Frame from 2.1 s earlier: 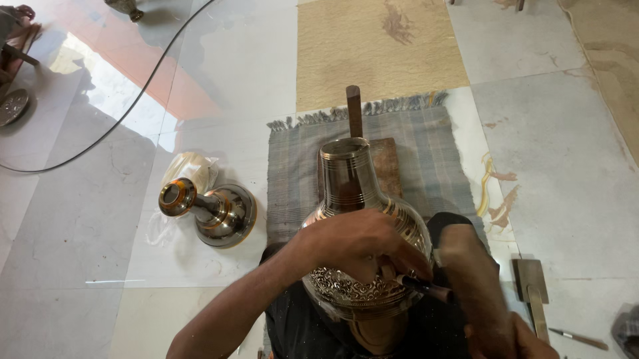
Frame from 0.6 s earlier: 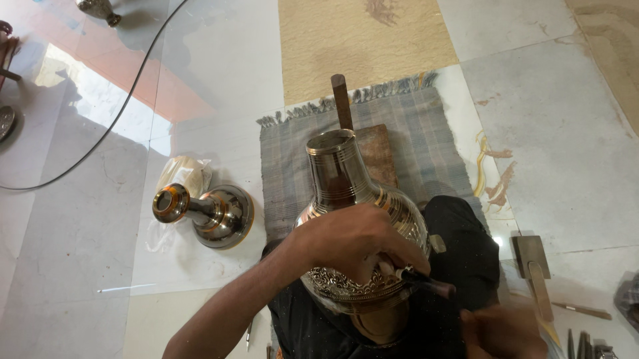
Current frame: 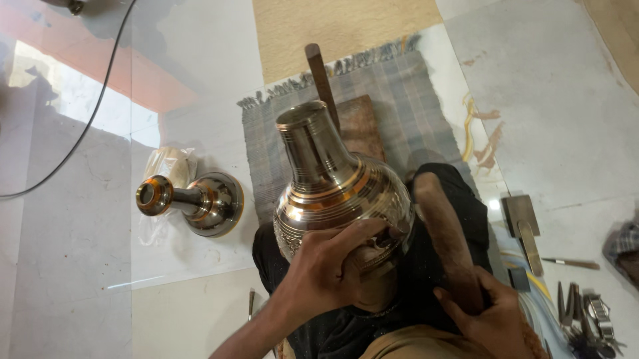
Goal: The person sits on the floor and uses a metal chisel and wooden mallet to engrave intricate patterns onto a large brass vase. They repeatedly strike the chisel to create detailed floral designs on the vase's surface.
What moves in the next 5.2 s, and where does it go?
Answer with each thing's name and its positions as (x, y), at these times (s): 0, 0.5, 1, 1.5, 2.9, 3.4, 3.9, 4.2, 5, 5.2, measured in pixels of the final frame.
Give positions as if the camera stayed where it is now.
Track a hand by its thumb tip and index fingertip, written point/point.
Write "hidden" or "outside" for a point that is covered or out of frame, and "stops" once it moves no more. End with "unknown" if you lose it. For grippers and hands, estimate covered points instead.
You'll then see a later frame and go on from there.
wooden mallet stick: (447, 239) (455, 245) (479, 272) (467, 282) (478, 237) (425, 242) (505, 249) (438, 245) (487, 232) (468, 240)
metal engraving chisel: (384, 237) (403, 255) (408, 259) (408, 270) (401, 251) (403, 255) (405, 259) (400, 261) (403, 247) (401, 246)
left hand: (357, 258)/(382, 219) (374, 267)/(398, 237) (369, 260)/(398, 242) (365, 261)/(397, 252) (375, 256)/(388, 237) (374, 265)/(391, 245) (380, 262)/(394, 246) (379, 269)/(394, 249) (352, 269)/(393, 230) (357, 264)/(393, 231)
right hand: (438, 293)/(454, 280) (453, 296)/(471, 285) (470, 305)/(482, 278) (476, 309)/(490, 282) (467, 283)/(473, 264) (466, 286)/(473, 266) (465, 283)/(473, 270) (467, 289)/(478, 267) (467, 286)/(475, 271) (472, 287)/(475, 264)

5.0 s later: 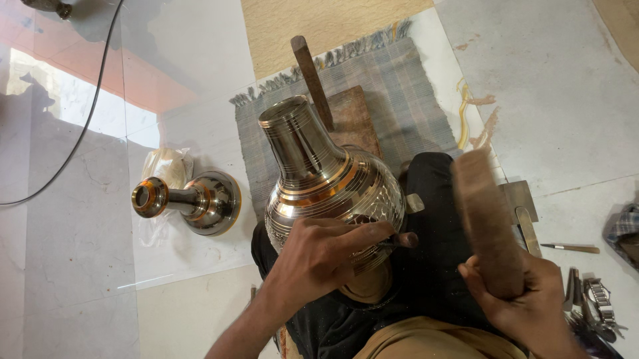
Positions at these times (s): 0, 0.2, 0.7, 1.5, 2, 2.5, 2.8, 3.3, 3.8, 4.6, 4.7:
wooden mallet stick: (487, 221) (466, 230) (437, 229) (430, 210) (411, 226) (406, 226) (405, 227) (450, 217) (426, 227) (435, 219) (466, 204)
metal engraving chisel: (395, 240) (393, 240) (382, 241) (374, 226) hidden hidden hidden (381, 235) (382, 239) (384, 227) (385, 226)
left hand: (344, 263)/(384, 224) (349, 259)/(384, 224) (339, 256)/(381, 230) (336, 248)/(364, 214) (335, 257)/(357, 229) (335, 261)/(364, 229) (335, 262)/(366, 225) (339, 265)/(365, 233) (354, 261)/(373, 226) (336, 249)/(371, 218) (336, 252)/(369, 217)
right hand: (466, 277)/(474, 262) (471, 278)/(474, 254) (467, 272)/(475, 257) (454, 265)/(465, 245) (475, 270)/(473, 239) (471, 272)/(471, 244) (472, 275)/(470, 245) (458, 265)/(460, 224) (468, 277)/(472, 245) (480, 265)/(483, 241) (478, 261)/(480, 234)

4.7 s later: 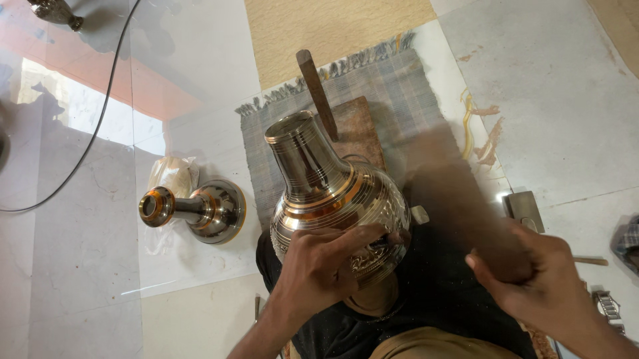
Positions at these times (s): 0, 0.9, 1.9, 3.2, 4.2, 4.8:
wooden mallet stick: (469, 214) (425, 214) (443, 209) (541, 222) (552, 194) (444, 200)
metal engraving chisel: (389, 237) (375, 228) (386, 234) (401, 251) (394, 227) (400, 226)
left hand: (341, 264)/(374, 229) (337, 256)/(366, 220) (338, 264)/(372, 228) (346, 270)/(387, 235) (345, 251)/(382, 211) (343, 246)/(384, 210)
right hand: (482, 272)/(484, 245) (457, 270)/(462, 251) (471, 268)/(471, 238) (483, 278)/(487, 259) (510, 279)/(511, 269) (476, 266)/(491, 255)

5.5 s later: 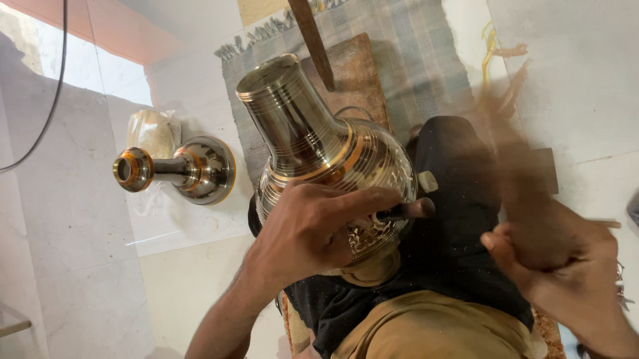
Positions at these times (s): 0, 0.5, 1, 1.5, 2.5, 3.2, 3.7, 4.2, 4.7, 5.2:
wooden mallet stick: (519, 179) (476, 199) (541, 210) (576, 235) (580, 233) (490, 200) (577, 186) (474, 206) (489, 218) (477, 202)
metal engraving chisel: (405, 209) (398, 215) (404, 220) (404, 228) (395, 222) (399, 209) (397, 223) (385, 229) (394, 237) (389, 230)
left hand: (338, 235)/(391, 191) (340, 228)/(396, 193) (339, 235)/(400, 200) (334, 234)/(400, 213) (326, 238)/(389, 210) (342, 229)/(395, 193) (334, 234)/(397, 205) (334, 234)/(394, 211) (334, 233)/(396, 222) (331, 225)/(384, 214)
right hand: (498, 249)/(504, 233) (506, 258)/(513, 243) (496, 253)/(509, 243) (498, 250)/(511, 229) (501, 255)/(514, 226) (489, 266)/(499, 241) (508, 244)/(527, 221) (506, 244)/(517, 210) (488, 241)/(504, 226) (492, 249)/(510, 229)

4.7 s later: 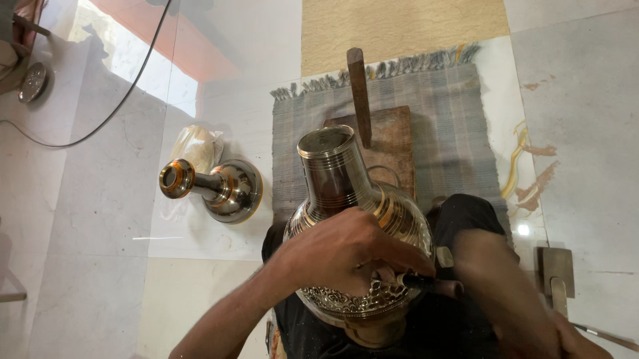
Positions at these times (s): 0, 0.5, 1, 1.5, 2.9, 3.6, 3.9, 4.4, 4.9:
wooden mallet stick: (504, 294) (495, 275) (521, 239) (429, 239) (390, 219) (390, 221) (382, 218) (399, 180) (398, 213)
metal engraving chisel: (427, 284) (422, 277) (352, 252) (360, 268) (374, 257) (377, 256) (378, 257) (390, 248) (386, 250)
left hand: (370, 268)/(432, 270) (367, 260)/(421, 261) (350, 271)/(350, 238) (353, 274)/(368, 241) (352, 267)/(366, 233) (353, 268)/(369, 241) (353, 269)/(372, 238) (353, 269)/(377, 238) (356, 258)/(375, 237)
right hand: (501, 317)/(519, 305) (505, 326)/(525, 310) (497, 309)/(516, 293) (532, 280)/(528, 252) (526, 267)/(517, 243) (520, 264)/(517, 233) (505, 266)/(508, 239) (511, 268)/(513, 238) (517, 277)/(506, 238)

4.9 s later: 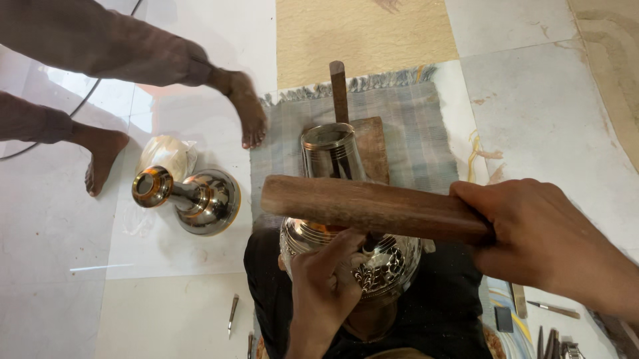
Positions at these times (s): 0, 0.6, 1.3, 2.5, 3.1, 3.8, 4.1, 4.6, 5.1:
wooden mallet stick: (377, 209) (375, 208) (342, 226) (324, 235) (458, 123) (469, 240) (480, 244) (510, 262) (433, 255)
metal engraving chisel: (369, 242) (347, 251) (355, 254) (356, 253) (284, 245) (277, 175) (288, 161) (329, 275) (368, 289)
large engraved brass vase: (347, 231) (347, 231) (347, 231) (347, 231) (347, 231) (365, 233) (366, 232) (344, 258) (344, 258)
left hand: (343, 253)/(360, 231) (355, 259)/(345, 240) (358, 256)/(353, 249) (350, 276)/(334, 232) (312, 249)/(303, 237) (287, 190)/(281, 174) (295, 178)/(294, 158) (336, 280)/(328, 263) (350, 291)/(359, 282)
right hand: (478, 253)/(466, 222) (493, 245)/(474, 214) (488, 251)/(475, 219) (443, 233)/(428, 217) (460, 221)/(467, 198) (440, 286)/(439, 275) (438, 302)/(436, 291) (470, 308)/(475, 294) (488, 307)/(488, 272)

